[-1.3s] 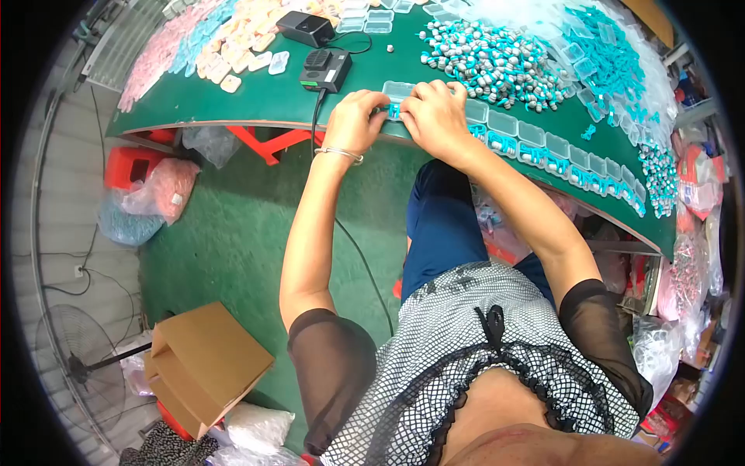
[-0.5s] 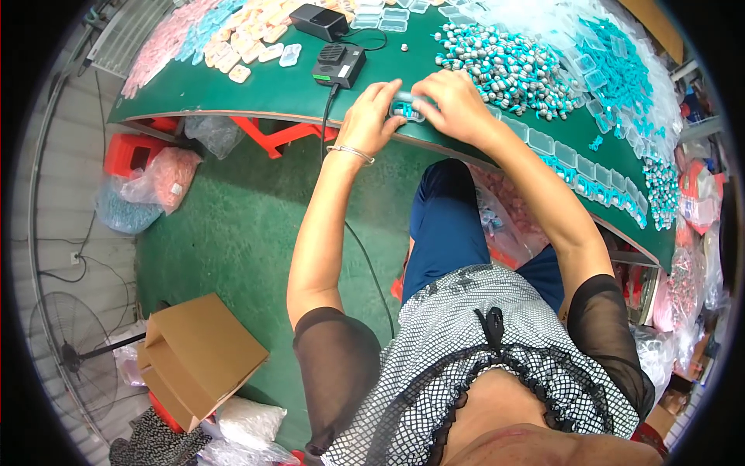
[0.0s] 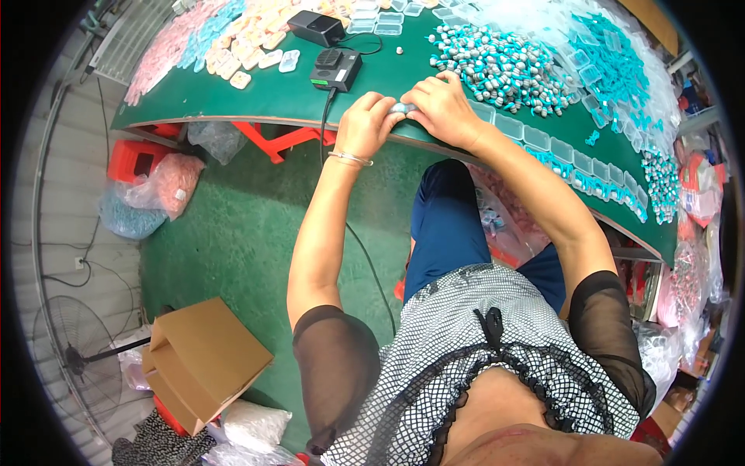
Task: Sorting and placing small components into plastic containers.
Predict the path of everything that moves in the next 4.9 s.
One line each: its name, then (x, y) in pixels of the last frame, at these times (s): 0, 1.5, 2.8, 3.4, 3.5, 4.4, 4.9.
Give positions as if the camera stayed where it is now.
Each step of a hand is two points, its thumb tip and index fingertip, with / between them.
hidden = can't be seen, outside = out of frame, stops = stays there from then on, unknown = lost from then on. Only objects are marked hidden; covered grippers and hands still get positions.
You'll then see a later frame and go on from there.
clear plastic case with teal parts: (482, 112) (482, 112) (478, 119) hidden hidden hidden (453, 120)
clear plastic case with teal parts: (509, 127) (509, 127) hidden (520, 140) (519, 141) (516, 141) hidden
left hand: (400, 116)/(395, 102) (433, 119)/(431, 104) (467, 127)/(465, 113) (491, 160)/(493, 132) (491, 157)/(493, 132) (493, 145)/(497, 130) (514, 173)/(518, 148)
right hand: (412, 111)/(405, 99) (449, 115)/(445, 101) (477, 127)/(474, 112) (514, 123)/(514, 112) (513, 124)/(512, 113) (506, 149)/(506, 133) (536, 138)/(537, 128)

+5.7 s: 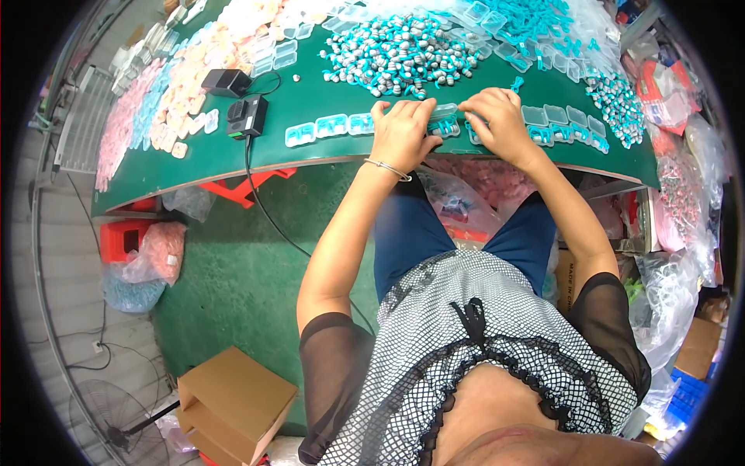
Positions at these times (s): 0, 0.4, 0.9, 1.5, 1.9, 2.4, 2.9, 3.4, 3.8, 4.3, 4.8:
clear plastic case with teal parts: (475, 132) hidden hidden hidden (484, 124) (491, 126) (493, 133) (489, 135) (494, 147) (485, 126) hidden
left hand: (437, 140)/(434, 102) (438, 140)/(433, 100) (436, 131)/(436, 112) (436, 131)/(434, 115) (467, 149)/(463, 122) (470, 146)/(462, 122) (466, 144)/(466, 129) (471, 152)/(466, 124) (471, 156)/(475, 138) (461, 143)/(463, 126) (509, 145)/(509, 109)
right hand: (467, 117)/(462, 109) (467, 127)/(459, 119) (470, 128)/(462, 118) (452, 126)/(447, 111) (486, 113)/(482, 101) (492, 116)/(494, 109) (497, 134)/(494, 125) (492, 152)/(489, 139) (489, 159)/(487, 143) (516, 108)/(512, 97) (515, 112)/(518, 105)

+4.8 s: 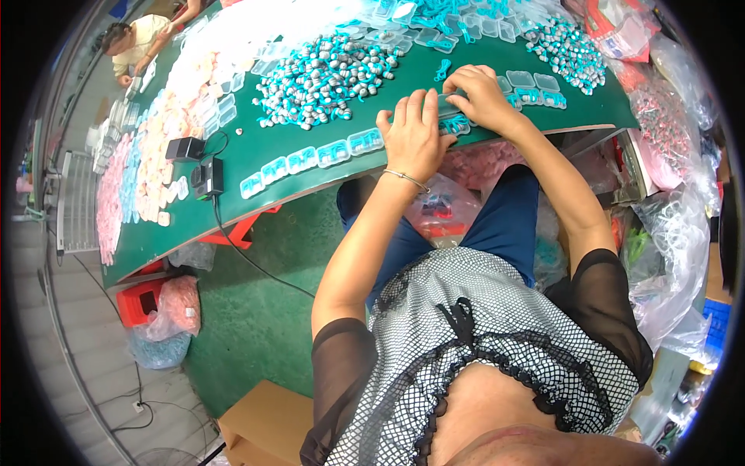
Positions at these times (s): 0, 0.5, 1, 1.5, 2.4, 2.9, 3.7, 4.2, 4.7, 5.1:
left hand: (451, 133)/(436, 98) (442, 126)/(438, 110) (428, 134)/(425, 117) (473, 132)/(468, 101) (457, 124)/(456, 108) (453, 123)/(450, 99) (457, 125)/(457, 109) (500, 119)/(494, 93) (499, 110)/(493, 84) (492, 110)/(489, 99)
right hand: (450, 97)/(451, 89) (461, 126)/(452, 109) (458, 118)/(450, 105) (480, 95)/(475, 83) (479, 110)/(472, 92) (476, 123)/(467, 97) (478, 123)/(472, 107) (498, 82)/(490, 70) (508, 98)/(506, 88) (506, 109)/(502, 94)

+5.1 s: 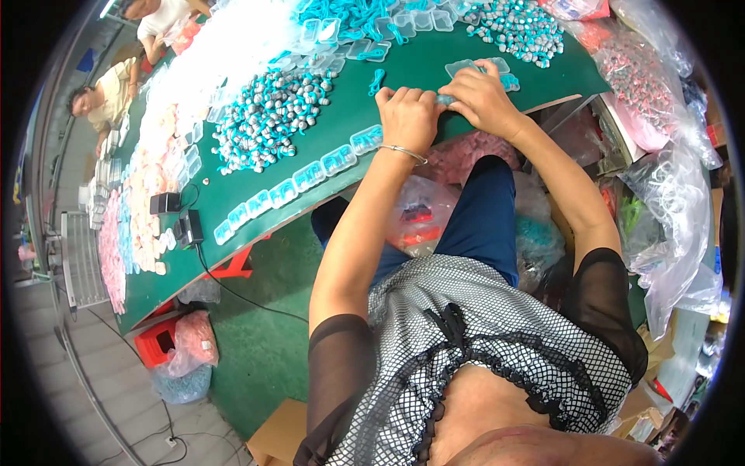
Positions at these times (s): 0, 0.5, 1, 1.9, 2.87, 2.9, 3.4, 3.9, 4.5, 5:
clear plastic case with teal parts: (446, 100) (436, 106) (445, 110) (441, 110) (445, 114) (445, 114) (446, 119) (441, 116) stops
left hand: (439, 110)/(433, 99) (426, 119)/(421, 98) (440, 121)/(432, 104) (436, 127)/(426, 96) (439, 121)/(431, 100) (440, 122)/(432, 100) (440, 130)/(436, 114) (433, 131)/(429, 104) (436, 132)/(424, 98) (435, 132)/(425, 97)
right hand: (455, 105)/(445, 90) (463, 81)/(451, 63) (456, 117)/(450, 96) (461, 125)/(454, 110) (463, 125)/(458, 99) (463, 123)/(458, 95) (455, 127)/(446, 110) (449, 124)/(442, 100) (454, 128)/(449, 109) (453, 130)/(443, 109)

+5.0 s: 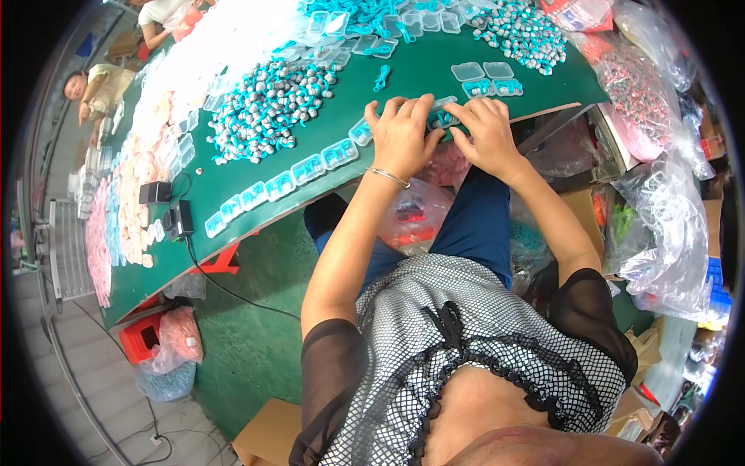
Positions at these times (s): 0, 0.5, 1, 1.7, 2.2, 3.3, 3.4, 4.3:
left hand: (439, 131)/(431, 96) (439, 132)/(432, 97) (441, 131)/(432, 97) (437, 118)/(431, 99) (439, 124)/(433, 99) (437, 119)/(430, 97) (458, 115)/(450, 91) (461, 108)/(449, 85)
right hand: (457, 130)/(449, 109) (456, 128)/(446, 113) (457, 132)/(450, 112) (459, 135)/(455, 112) (460, 128)/(459, 98) (480, 68)/(475, 53) (479, 68)/(474, 56) (485, 94)/(482, 82)

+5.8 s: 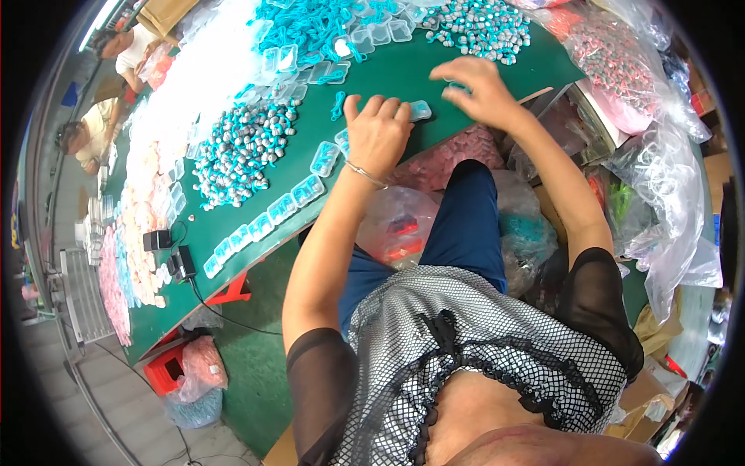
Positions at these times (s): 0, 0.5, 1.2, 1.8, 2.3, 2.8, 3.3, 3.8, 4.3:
clear plastic case with teal parts: (307, 191) (307, 191) (307, 191) (307, 191) (307, 191) (307, 191) (307, 191) (322, 187) (365, 245)
clear plastic case with teal parts: hidden (378, 133) (378, 133) (378, 133) (378, 133) (375, 134) (386, 120) (353, 153) hidden
clear plastic case with teal parts: (418, 111) (400, 115) (400, 115) (400, 115) (400, 115) (380, 124) (396, 111) (368, 143) hidden
clear plastic case with teal parts: (458, 89) (465, 80) (474, 90) (465, 101) (417, 108) (378, 122) (396, 114) (364, 147) (404, 219)
left hand: (409, 124)/(407, 110) (465, 105)/(451, 81) (463, 102)/(460, 86) (463, 108)/(459, 93) (352, 158)/(333, 128) (351, 149)/(349, 115) (388, 129)/(383, 112) (331, 190)/(321, 163) (381, 256)/(377, 229)
right hand: (446, 91)/(438, 77) (469, 71)/(460, 60) (482, 101)/(471, 80) (468, 107)/(463, 90) (426, 115)/(422, 93) (394, 134)/(373, 107) (405, 127)/(393, 98) (376, 158)/(365, 127) (406, 232)/(403, 221)

